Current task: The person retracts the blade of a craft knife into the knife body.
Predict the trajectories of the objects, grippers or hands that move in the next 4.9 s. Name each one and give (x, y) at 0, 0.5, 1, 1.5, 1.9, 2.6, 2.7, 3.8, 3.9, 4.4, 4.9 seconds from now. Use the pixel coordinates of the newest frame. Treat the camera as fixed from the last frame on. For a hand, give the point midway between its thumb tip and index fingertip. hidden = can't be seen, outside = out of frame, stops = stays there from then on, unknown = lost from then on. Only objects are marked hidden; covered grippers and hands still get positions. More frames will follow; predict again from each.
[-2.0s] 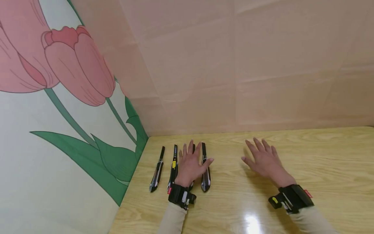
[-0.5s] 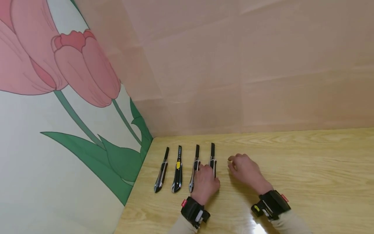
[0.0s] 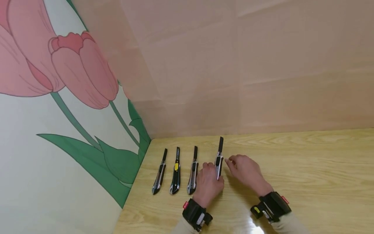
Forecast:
silver and black craft knife: (219, 162) (226, 161) (233, 157) (237, 155) (240, 155) stops
left hand: (227, 175) (233, 171) (242, 167) (247, 164) (250, 169) stops
right hand: (237, 162) (240, 158) (244, 149) (247, 146) (250, 145) (254, 143) (253, 142) (251, 143) stops

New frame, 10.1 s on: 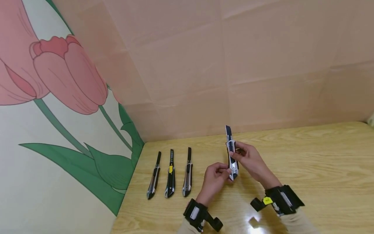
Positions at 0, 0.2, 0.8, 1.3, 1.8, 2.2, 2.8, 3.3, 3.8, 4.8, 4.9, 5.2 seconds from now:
right hand: (239, 149) (239, 149) (238, 149) (238, 150) (238, 150) (237, 152) (236, 153) (237, 155) stops

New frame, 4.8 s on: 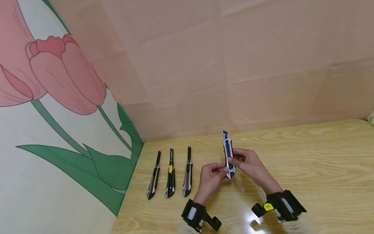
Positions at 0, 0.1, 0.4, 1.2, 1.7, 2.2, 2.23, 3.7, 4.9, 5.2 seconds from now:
silver and black craft knife: (228, 155) (229, 155) (229, 155) (229, 156) (229, 156) (228, 156) (228, 156) (242, 162) (271, 168) (271, 169)
left hand: (238, 167) (238, 167) (238, 167) (238, 168) (238, 167) (237, 167) (237, 167) (246, 175) (207, 165) (202, 165)
right hand: (237, 155) (238, 155) (237, 156) (238, 157) (238, 157) (237, 158) (237, 158) (252, 157) (283, 161) (282, 161)

